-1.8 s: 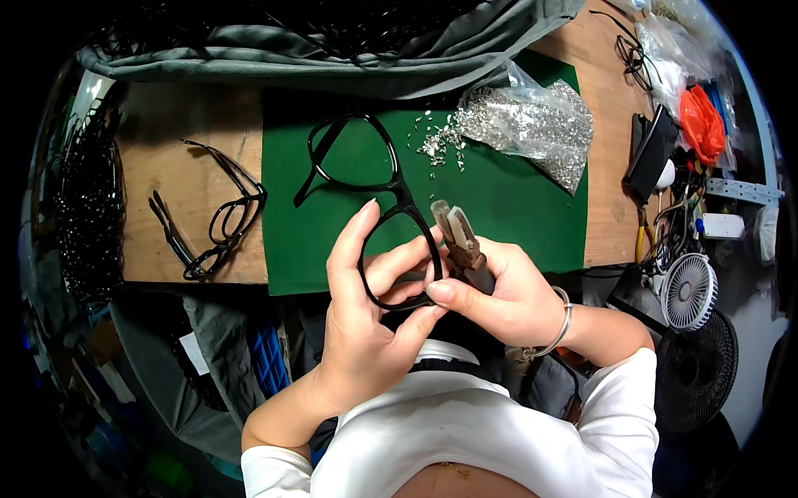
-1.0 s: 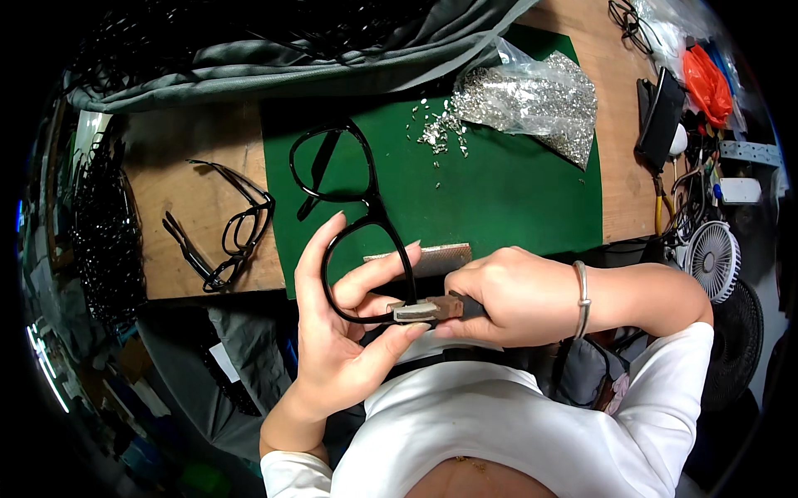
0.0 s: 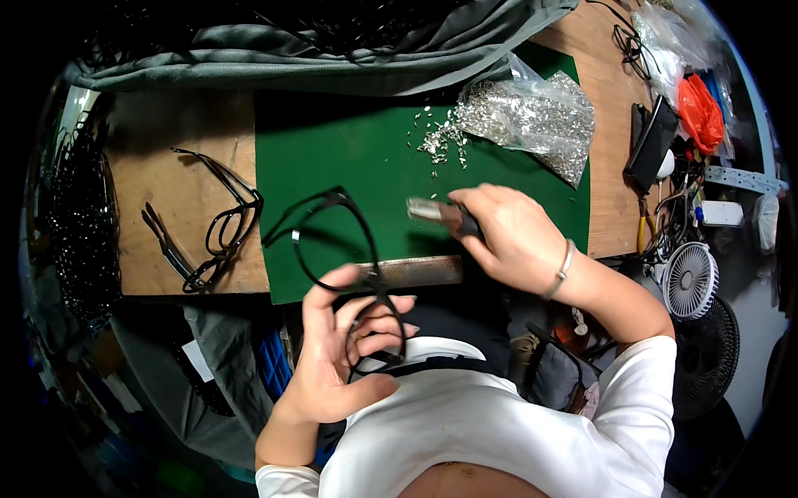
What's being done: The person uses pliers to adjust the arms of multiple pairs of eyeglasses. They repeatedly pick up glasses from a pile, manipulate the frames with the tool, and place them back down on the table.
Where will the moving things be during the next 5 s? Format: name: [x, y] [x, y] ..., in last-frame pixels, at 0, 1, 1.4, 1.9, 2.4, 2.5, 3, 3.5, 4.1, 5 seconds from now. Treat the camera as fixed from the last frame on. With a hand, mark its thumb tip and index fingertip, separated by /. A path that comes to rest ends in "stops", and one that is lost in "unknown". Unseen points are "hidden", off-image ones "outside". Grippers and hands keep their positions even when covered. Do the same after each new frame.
flat-jaw pliers: [451, 217] [457, 247] [464, 214] [459, 226] [464, 302] [456, 304] [471, 287] [453, 224] [454, 216] [457, 235]
black eyeglass frame: [372, 281] [417, 291] [419, 294] [411, 322] [408, 338] [408, 342] [414, 345] [282, 219] [226, 233] [226, 233]
left hand: [398, 377]/[350, 265] [432, 315]/[401, 259] [433, 321]/[416, 257] [422, 345]/[408, 270] [413, 364]/[416, 307] [411, 364]/[415, 310] [419, 363]/[418, 298] [296, 245]/[283, 203] [277, 152]/[260, 126] [253, 338]/[241, 274]
right hand: [468, 232]/[465, 200] [426, 263]/[437, 248] [431, 255]/[431, 257] [436, 273]/[432, 263] [456, 334]/[465, 318] [453, 334]/[465, 316] [471, 322]/[478, 306] [445, 252]/[451, 234] [443, 245]/[451, 234] [476, 235]/[467, 192]

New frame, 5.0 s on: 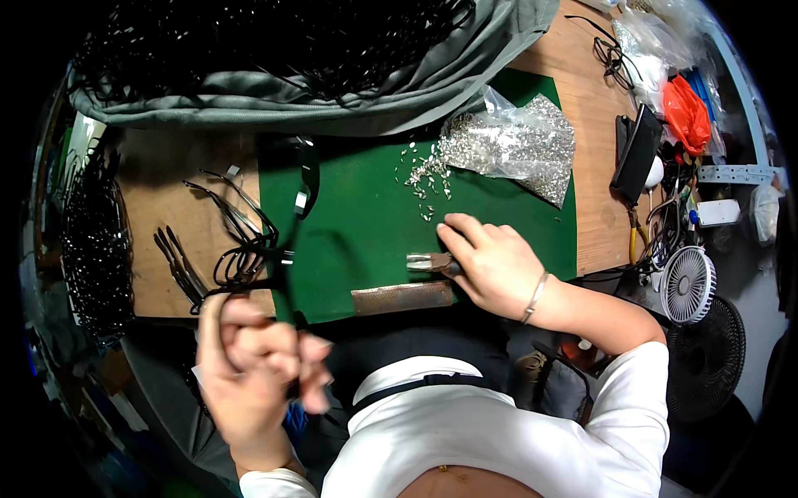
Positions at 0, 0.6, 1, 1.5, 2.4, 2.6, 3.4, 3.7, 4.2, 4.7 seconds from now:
flat-jaw pliers: [440, 263] [406, 204] [454, 277] [441, 284] [433, 330] [452, 283] [436, 215] [440, 271] [426, 248] [457, 317]
black eyeglass frame: [277, 274] [320, 272] [343, 237] [374, 240] [381, 250] [365, 243] [386, 326] [397, 321] [391, 331] [392, 358]
left hand: [253, 358]/[243, 307] [396, 382]/[274, 280] [419, 314]/[330, 254] [426, 336]/[350, 246] [412, 345]/[338, 248] [404, 335]/[336, 242] [398, 354]/[391, 328] [416, 338]/[387, 288] [417, 362]/[396, 297] [403, 379]/[395, 317]
right hand: [458, 261]/[446, 221] [428, 222]/[433, 209] [420, 307]/[428, 293] [417, 327]/[419, 322] [434, 357]/[456, 333] [448, 316]/[444, 283] [455, 231]/[460, 220] [410, 294]/[416, 286] [400, 298]/[407, 292] [444, 347]/[450, 331]

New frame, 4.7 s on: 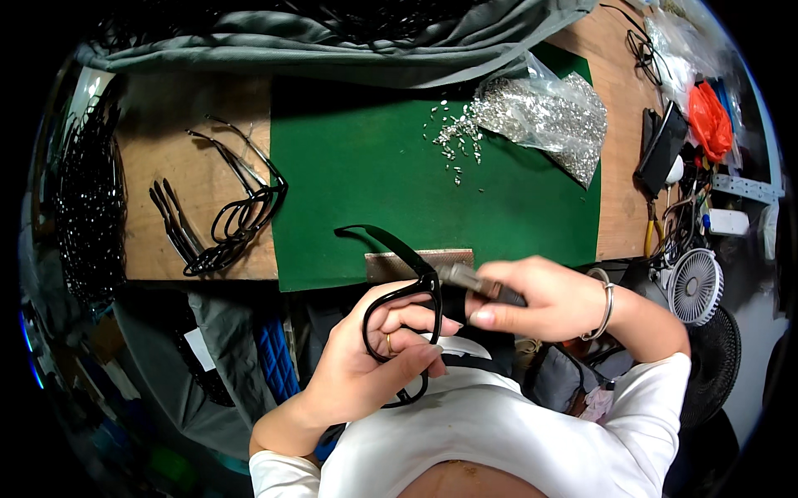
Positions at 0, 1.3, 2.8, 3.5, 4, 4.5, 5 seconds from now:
flat-jaw pliers: [487, 288] [464, 227] [462, 241] [467, 191] [505, 236] [490, 248] [492, 254]
black eyeglass frame: [420, 327] [379, 215] [227, 220] stops
black eyeglass frame: hidden hidden [146, 203] [403, 221] [400, 186] [425, 184] [426, 187]
left hand: [425, 353]/[422, 282] [389, 261]/[368, 202] [106, 406]/[144, 213] [445, 328]/[362, 218] [455, 284]/[380, 203] [460, 303]/[389, 193] [461, 304]/[392, 196]
right hand: [474, 319]/[476, 304] [457, 257]/[466, 243] [485, 250]/[476, 207] [484, 210]/[490, 200] [464, 267]/[469, 266] [462, 290]/[456, 288] [459, 288]/[459, 289]

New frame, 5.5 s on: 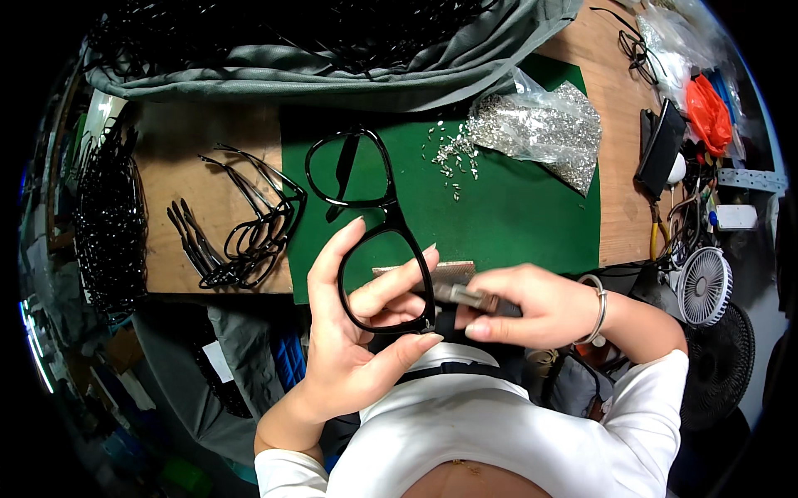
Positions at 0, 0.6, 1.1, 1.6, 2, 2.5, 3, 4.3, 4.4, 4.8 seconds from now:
flat-jaw pliers: [485, 301] [452, 303] [465, 246] [458, 183] [449, 184] [488, 242] [484, 224] [470, 304] [473, 301] [469, 244]
black eyeglass frame: [391, 215] [398, 207] [397, 292] [416, 301] [418, 290] [431, 289] [439, 299] [433, 340] [433, 340] [399, 310]
left hand: [433, 339]/[347, 225] [430, 316]/[362, 215] [420, 367]/[376, 295] [423, 335]/[421, 307] [433, 319]/[413, 264] [452, 313]/[426, 260] [451, 333]/[439, 269] [438, 361]/[442, 309] [438, 359]/[442, 306] [407, 339]/[400, 280]
right hand: [470, 333]/[468, 323] [454, 328]/[469, 301] [477, 254]/[477, 213] [474, 203]/[477, 191] [465, 207]/[471, 195] [446, 261]/[453, 259] [451, 264]/[455, 264] [465, 327]/[484, 302] [471, 328]/[488, 307] [469, 262]/[475, 243]

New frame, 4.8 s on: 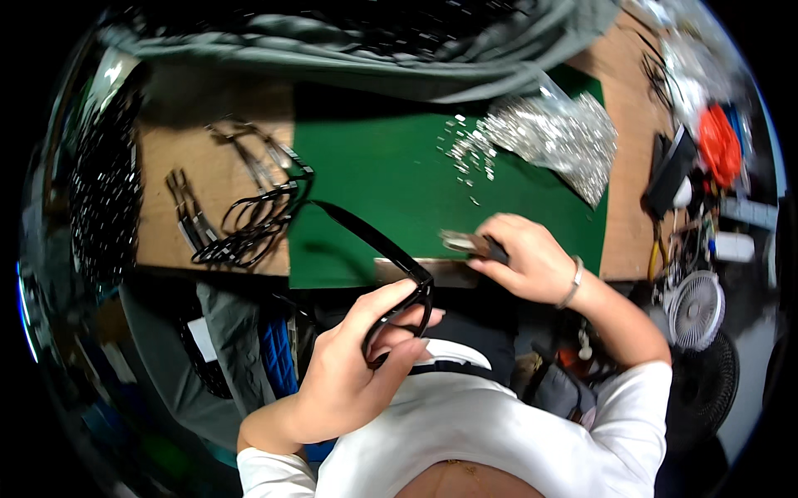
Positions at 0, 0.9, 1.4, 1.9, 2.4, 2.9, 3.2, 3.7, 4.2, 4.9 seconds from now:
flat-jaw pliers: [479, 245] [482, 224] [487, 235] [483, 238] [532, 216] [498, 250] [485, 255] [493, 225] [466, 216] [509, 264]
black eyeglass frame: [409, 305] [227, 221] hidden hidden hidden hidden hidden hidden hidden hidden
black eyeglass frame: hidden hidden hidden hidden hidden hidden outside [389, 224] [415, 210] [399, 212]
stack of black eyeglass frames: [256, 228] [236, 223] [214, 220] [119, 142] [120, 133] hidden hidden hidden hidden hidden
left hand: [414, 337]/[414, 274] [273, 225]/[244, 193] [238, 235]/[225, 206] [128, 153]/[130, 155] [137, 162]/[128, 142] [448, 18]/[432, 16] unknown
right hand: [477, 263]/[485, 245] [478, 247]/[487, 231] [482, 253]/[489, 235] [475, 254]/[486, 240] [508, 236]/[504, 213] [480, 260]/[484, 245] [495, 260]/[488, 248] [509, 243]/[503, 208] [486, 227]/[487, 214] [459, 290]/[466, 283]

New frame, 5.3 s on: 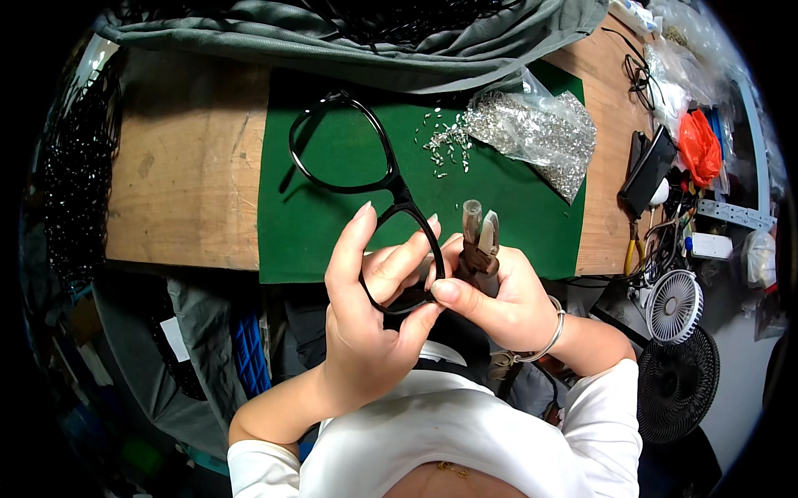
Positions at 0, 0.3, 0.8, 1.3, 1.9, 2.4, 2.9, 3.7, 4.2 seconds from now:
flat-jaw pliers: [478, 258] [472, 249] [452, 319] [439, 310] [477, 208] [455, 195] [479, 233] [488, 218] [455, 289]
black eyeglass frame: [398, 193] [403, 194] [403, 203] [417, 204] [376, 249] [382, 295] [418, 274] [406, 285] [407, 325]
left hand: [438, 300]/[372, 211] [439, 318]/[366, 203] [414, 331]/[353, 203] [420, 320]/[364, 205] [391, 334]/[347, 254] [384, 319]/[387, 299] [430, 306]/[409, 245] [427, 334]/[422, 257] [407, 343]/[414, 293]
right hand: [436, 288]/[442, 287] [439, 299]/[435, 299] [451, 352]/[457, 334] [438, 332]/[461, 310] [481, 229]/[482, 216] [471, 216]/[473, 203] [437, 242]/[443, 237] [459, 262]/[448, 245] [449, 320]/[455, 300]

